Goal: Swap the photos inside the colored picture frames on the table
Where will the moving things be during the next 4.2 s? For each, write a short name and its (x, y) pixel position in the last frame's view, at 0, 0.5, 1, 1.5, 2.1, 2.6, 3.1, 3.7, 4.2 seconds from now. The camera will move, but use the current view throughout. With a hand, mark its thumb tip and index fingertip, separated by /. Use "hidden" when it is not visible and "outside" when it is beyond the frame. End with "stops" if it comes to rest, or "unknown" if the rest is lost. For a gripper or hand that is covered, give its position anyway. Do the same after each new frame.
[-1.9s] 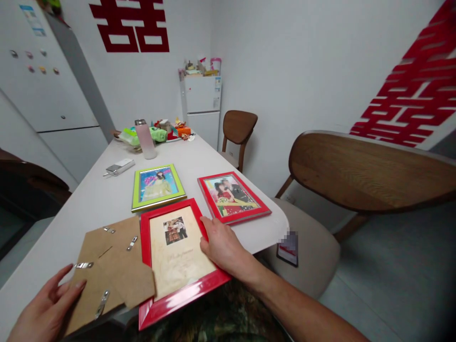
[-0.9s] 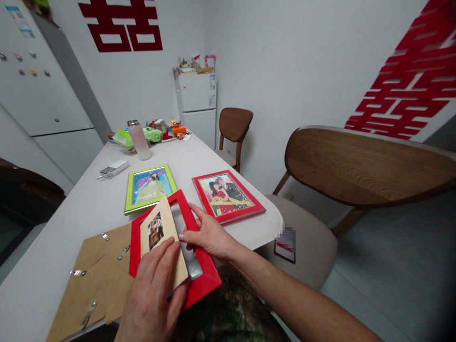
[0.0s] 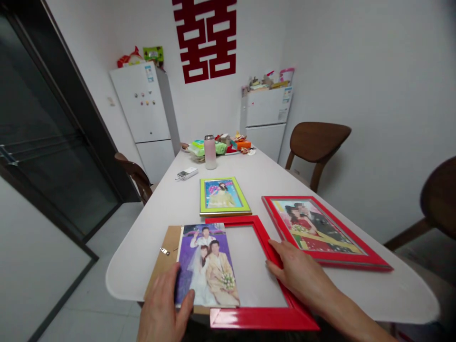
brown backing board with stand: (178, 266) (178, 266) (178, 266) (178, 266) (178, 266) (183, 265) (176, 262) (244, 262) (245, 259)
purple wedding photo with cream backing sheet: (207, 264) (206, 265) (207, 239) (256, 259) (247, 259) (244, 264) (246, 265) hidden hidden
left hand: (187, 289)/(180, 265) (204, 312)/(204, 273) (201, 275)/(200, 245) (221, 273)/(212, 245) (239, 306)/(233, 271) (187, 314)/(187, 266) (176, 296)/(171, 263) (250, 315)/(239, 270) (247, 307)/(238, 266)
right hand: (271, 257)/(267, 244) (227, 252)/(223, 242) (220, 236)/(214, 227) (265, 234)/(253, 225) (258, 237)/(251, 234) (232, 258)/(228, 243) (192, 298)/(183, 264) (282, 299)/(262, 271) (277, 298)/(261, 271)

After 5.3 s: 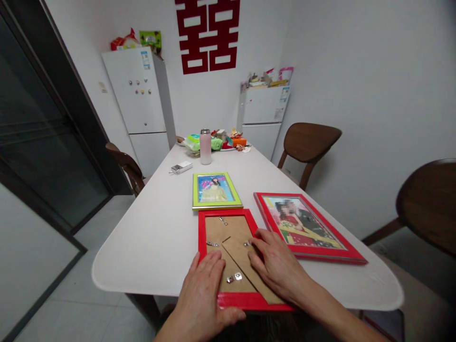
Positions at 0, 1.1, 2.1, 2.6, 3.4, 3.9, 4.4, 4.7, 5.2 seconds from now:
red picture frame: (237, 255) (237, 255) (237, 255) (240, 247) (319, 215) (304, 219) stops
purple wedding photo with cream backing sheet: hidden hidden hidden hidden (316, 214) (303, 217) stops
lime green picture frame: (215, 190) (215, 190) (215, 190) (215, 190) (215, 190) (215, 190) (216, 189) (214, 203) (246, 236)
photo of girl in yellow dress: (214, 189) (214, 189) (214, 189) (214, 189) (214, 189) (214, 189) (214, 188) (213, 202) hidden
left hand: (243, 321)/(227, 263) (243, 325)/(228, 261) (242, 325)/(233, 270) (232, 298)/(241, 278) (300, 242)/(283, 219) (290, 245)/(285, 225) (214, 215)/(210, 212) (207, 216)/(206, 212) (246, 295)/(242, 255)
right hand: (253, 251)/(249, 245) (221, 252)/(211, 249) (213, 244)/(213, 250) (292, 249)/(278, 240) (334, 213)/(320, 207) (325, 214)/(320, 212) (222, 211)/(218, 200) (218, 228)/(214, 221) (267, 228)/(257, 208)

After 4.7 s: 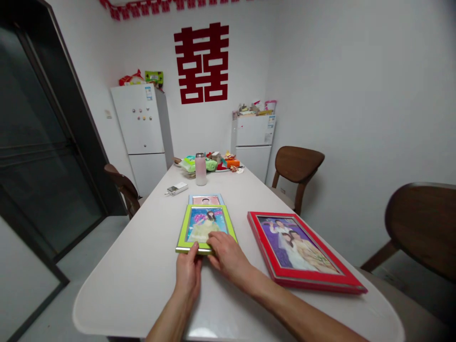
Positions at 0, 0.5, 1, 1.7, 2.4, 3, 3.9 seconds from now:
lime green picture frame: (207, 228) (234, 265) (223, 294) stops
tan backing board with stand: hidden (228, 267) (223, 292) (220, 288) stops
left hand: (199, 242)/(198, 238) (235, 332)/(229, 287) outside/(257, 329) outside/(256, 331) outside/(208, 324) outside/(207, 330) outside/(210, 319)
right hand: (211, 255)/(207, 247) (252, 256)/(246, 234) (248, 291)/(240, 264) (242, 273)/(236, 269) (219, 323)/(212, 327) (208, 305)/(204, 301) (212, 249)/(212, 251)

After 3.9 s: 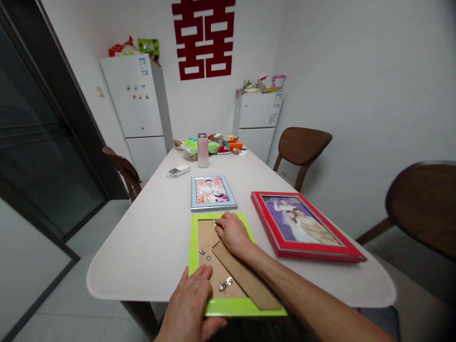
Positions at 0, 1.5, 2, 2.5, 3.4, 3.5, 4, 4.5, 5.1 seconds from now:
lime green picture frame: (228, 260) (228, 260) (229, 264) (245, 262) (229, 256) (227, 256) (227, 265) stops
tan backing board with stand: (227, 257) hidden hidden (156, 257) stops
photo of girl in yellow dress: hidden (249, 253) (231, 257) (234, 251) (186, 254) (188, 253) (191, 255) (190, 253) (227, 220)
cream printed photoframe insert sheet: hidden hidden hidden (182, 297) (182, 297) (182, 297) (182, 297) (182, 297) (186, 256)
right hand: (217, 225)/(217, 228) (247, 253)/(244, 238) (261, 255)/(256, 233) (263, 252)/(261, 220) (256, 250)/(251, 234) (255, 251)/(251, 235) (233, 251)/(228, 233) (206, 249)/(200, 242) (242, 225)/(244, 214)

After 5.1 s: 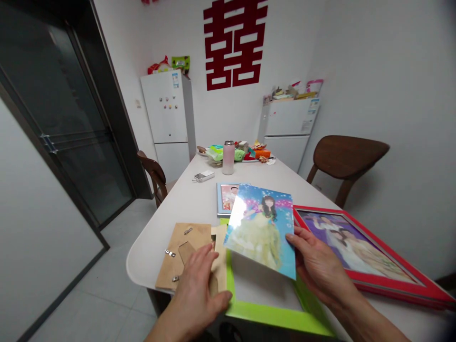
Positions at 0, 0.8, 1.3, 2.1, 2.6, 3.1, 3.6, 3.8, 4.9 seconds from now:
photo of girl in yellow dress: (262, 229) (274, 237) (262, 255) (248, 257) (255, 260) hidden hidden hidden hidden
cream printed photoframe insert sheet: (217, 258) (215, 244) (221, 256) (219, 234) (264, 257) (263, 261) (269, 270) (264, 258) (260, 260)
left hand: (223, 289)/(220, 255) (189, 228)/(187, 233) (202, 252)/(201, 255) (223, 263)/(220, 255) (241, 265)/(243, 261) (229, 253)/(240, 250) (242, 256)/(245, 247) (241, 246)/(244, 242) (254, 291)/(246, 263)
right hand: (280, 236)/(281, 225) (296, 243)/(296, 233) (287, 253)/(279, 244) (267, 248)/(258, 232) (287, 239)/(264, 229) (273, 237)/(257, 225) (268, 244)/(264, 233) (276, 243)/(267, 231) (273, 248)/(275, 248)

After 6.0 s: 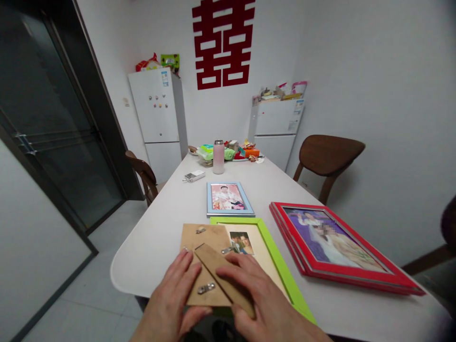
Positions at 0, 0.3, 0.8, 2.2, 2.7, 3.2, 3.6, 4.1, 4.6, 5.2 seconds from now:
lime green picture frame: (252, 265) (252, 265) (252, 265) (252, 265) (252, 265) (252, 265) (252, 265) (258, 258) (279, 242) (341, 227)
tan backing board with stand: (208, 263) (246, 263) (244, 253) (244, 256) (244, 256) (244, 256) (244, 256) (249, 256) hidden hidden
photo of girl in yellow dress: hidden hidden hidden hidden hidden hidden hidden hidden (259, 234) (333, 226)
left hand: (202, 306)/(199, 263) (252, 307)/(243, 264) (247, 289)/(239, 262) (254, 320)/(236, 273) (253, 319)/(239, 277) (254, 322)/(238, 280) (253, 319)/(235, 293) (253, 308)/(256, 293) (267, 258)/(252, 246) (318, 247)/(300, 224)
right hand: (238, 309)/(214, 272) (287, 300)/(258, 270) (272, 283)/(253, 261) (256, 293)/(242, 289) (233, 255)/(227, 256) (229, 244)/(223, 244) (229, 223)/(232, 226) (237, 222)/(240, 225) (283, 254)/(267, 240) (362, 228)/(352, 213)

